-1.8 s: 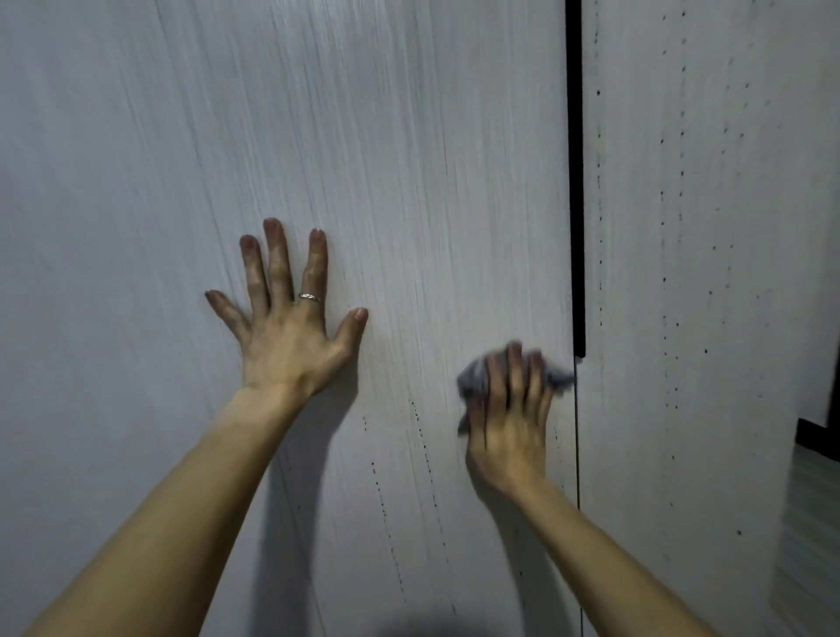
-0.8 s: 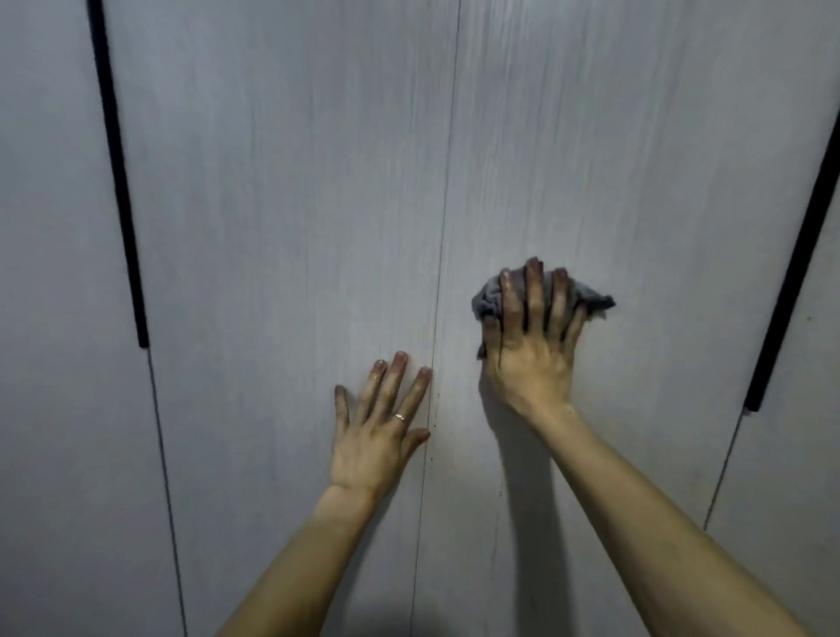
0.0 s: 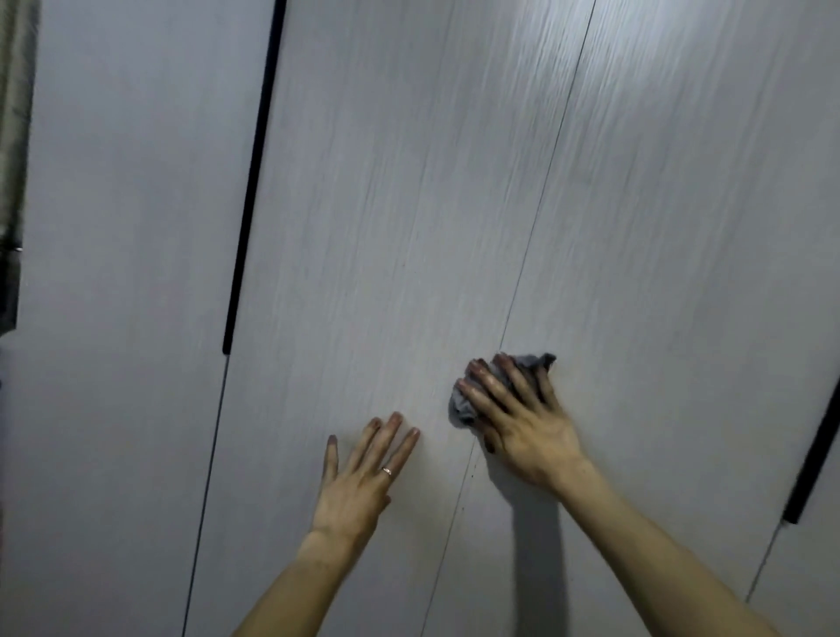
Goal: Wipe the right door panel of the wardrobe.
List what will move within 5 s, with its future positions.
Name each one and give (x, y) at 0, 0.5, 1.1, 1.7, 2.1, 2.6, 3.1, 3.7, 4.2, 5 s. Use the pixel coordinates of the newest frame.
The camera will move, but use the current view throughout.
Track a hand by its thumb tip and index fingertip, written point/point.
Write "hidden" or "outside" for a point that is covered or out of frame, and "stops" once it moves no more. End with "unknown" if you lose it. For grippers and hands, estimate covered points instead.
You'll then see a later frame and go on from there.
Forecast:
gray cleaning cloth: (496, 385) (453, 360) (371, 258) (330, 201) (334, 369) (563, 371) (534, 404) (584, 446) (627, 471) (608, 613)
left hand: (376, 507)/(404, 424) (363, 495)/(384, 414) (289, 428)/(289, 368) (219, 457)/(246, 389) (245, 459)/(259, 394) (440, 468)/(433, 403) (441, 477)/(434, 406) (442, 478)/(444, 412) (494, 538)/(508, 474) (543, 573)/(565, 486)
right hand: (479, 420)/(468, 376) (434, 393)/(430, 354) (338, 291)/(340, 251) (294, 224)/(298, 183) (324, 402)/(313, 365) (525, 384)/(548, 346) (495, 413)/(516, 377) (545, 451)/(573, 418) (587, 469)/(623, 442) (560, 617)/(596, 576)

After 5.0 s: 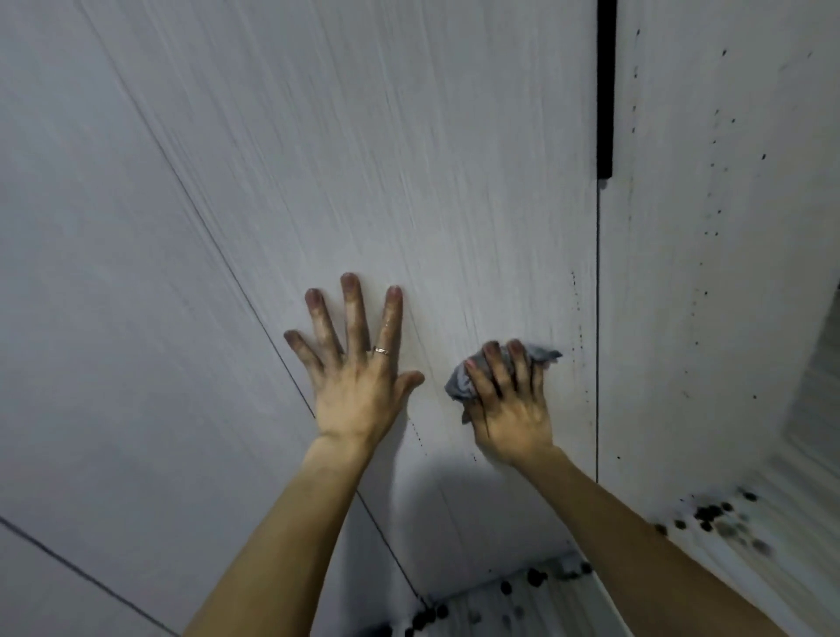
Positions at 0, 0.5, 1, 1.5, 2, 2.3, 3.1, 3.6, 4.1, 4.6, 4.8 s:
gray cleaning cloth: (496, 370) (529, 321) (543, 270) (544, 275) (481, 301) (452, 392) (361, 342) (351, 447) (316, 470) (375, 411) (418, 498)
left hand: (418, 380)/(385, 289) (419, 382)/(384, 289) (419, 380)/(383, 287) (419, 381)/(384, 289) (368, 405)/(338, 349) (338, 449)/(312, 404) (288, 473)/(260, 417) (272, 532)/(237, 473) (268, 530)/(230, 481) (332, 531)/(312, 475) (346, 529)/(316, 475)
right hand: (464, 399)/(470, 349) (489, 343)/(520, 292) (512, 288)/(551, 239) (513, 290)/(549, 245) (443, 327)/(468, 274) (429, 417)/(423, 379) (337, 373)/(332, 321) (365, 474)/(316, 458) (330, 495)/(282, 478) (363, 441)/(345, 405) (434, 519)/(389, 510)

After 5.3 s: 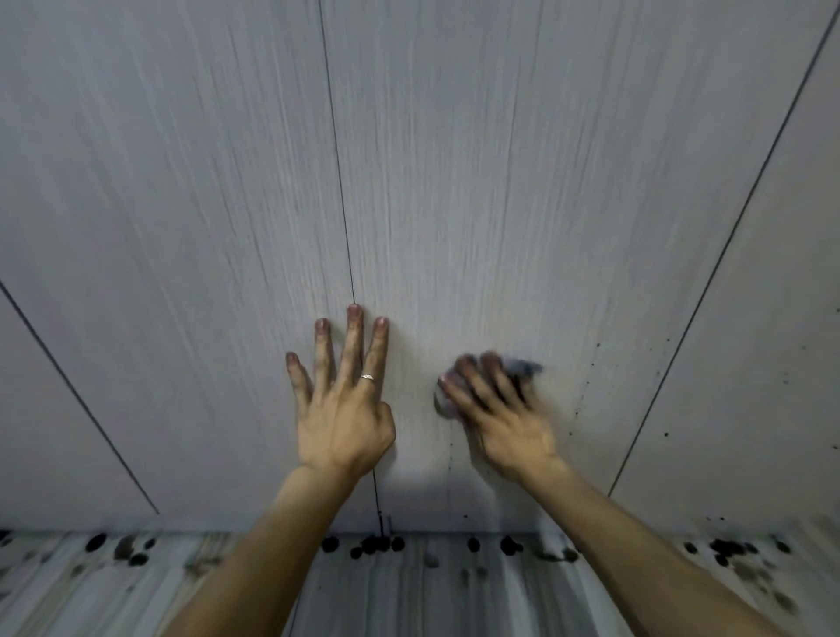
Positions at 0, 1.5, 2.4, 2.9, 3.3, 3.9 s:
gray cleaning cloth: (482, 385) (624, 287) (612, 459) (602, 309) (528, 413) (476, 350)
left hand: (380, 395)/(369, 315) (487, 394)/(485, 328) (496, 387)/(511, 330) (415, 428)/(398, 371) (407, 452)/(388, 401) (396, 460)/(386, 407)
right hand: (472, 412)/(450, 364) (591, 293)/(645, 258) (609, 477)/(599, 484) (572, 320)/(621, 274) (530, 443)/(487, 416) (468, 376)/(444, 345)

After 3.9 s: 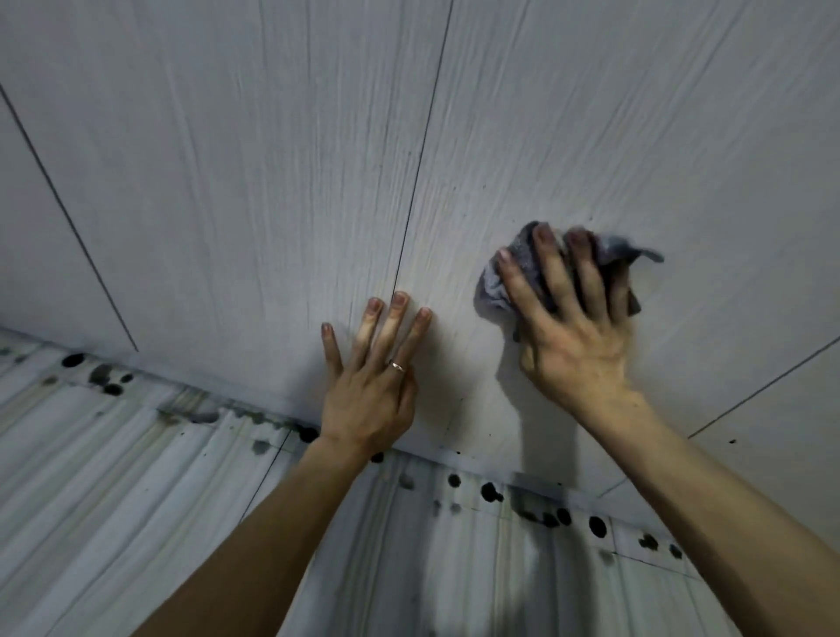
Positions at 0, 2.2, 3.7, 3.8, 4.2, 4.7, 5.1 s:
gray cleaning cloth: (558, 269) (499, 465) hidden (585, 455) (502, 416) (593, 466) (525, 388)
left hand: (407, 374)/(415, 311) (361, 382)/(393, 319) (415, 425)/(460, 362) (415, 425)/(459, 362) (406, 429)/(451, 363) (412, 425)/(448, 357) (332, 409)/(347, 322)
right hand: (532, 301)/(518, 250) (503, 457)/(505, 452) unknown

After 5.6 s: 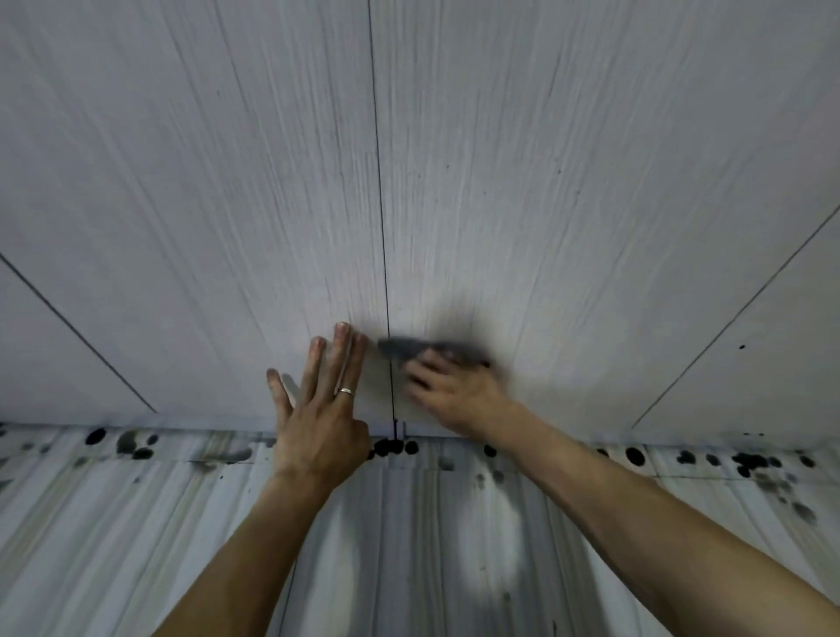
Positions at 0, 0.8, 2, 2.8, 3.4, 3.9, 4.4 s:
gray cleaning cloth: (433, 352) (523, 177) (577, 440) hidden hidden hidden hidden
left hand: (352, 425)/(349, 335) (338, 415)/(344, 328) (479, 353)/(538, 291) unknown
right hand: (426, 393)/(414, 382) (477, 224)/(480, 207) (591, 421)/(571, 418) unknown

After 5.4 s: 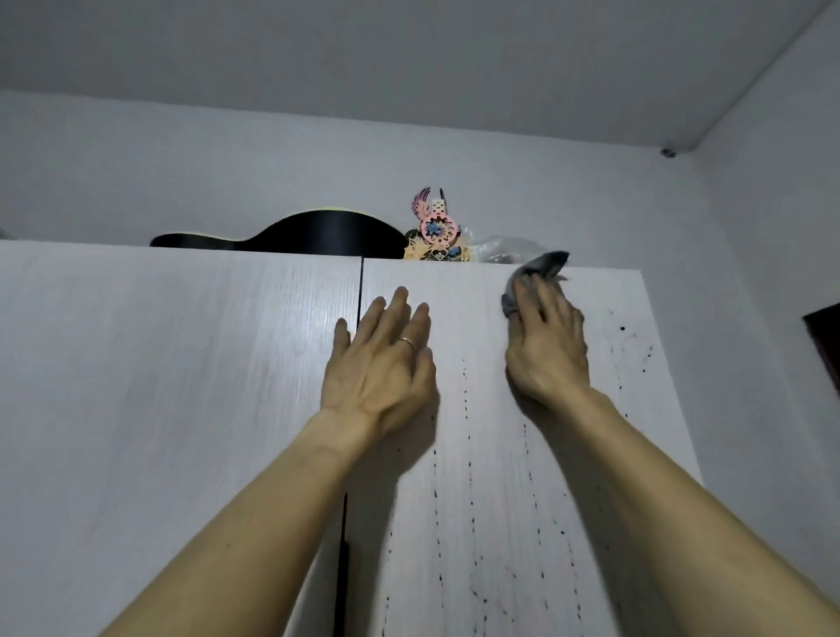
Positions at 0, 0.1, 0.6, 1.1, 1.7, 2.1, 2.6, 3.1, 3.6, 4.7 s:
gray cleaning cloth: (532, 280) (534, 287) (585, 293) (597, 333) (541, 302) (470, 318) (414, 321) (407, 374) (425, 408) (567, 378)
left hand: (424, 341)/(423, 296) (449, 333)/(443, 289) (460, 334)/(445, 293) (461, 339)/(443, 295) (392, 439)/(379, 379) (380, 458)/(362, 401) (361, 510)/(344, 443) (352, 547)/(340, 477) (349, 550)/(336, 480) (353, 558)/(343, 487)
right hand: (520, 312)/(524, 274) (537, 317)/(533, 279) (587, 321)/(582, 283) (594, 361)/(589, 321) (526, 339)/(531, 298) (471, 351)/(465, 310) (415, 359)/(409, 317) (406, 418)/(401, 369) (427, 457)/(413, 405) (559, 429)/(557, 379)

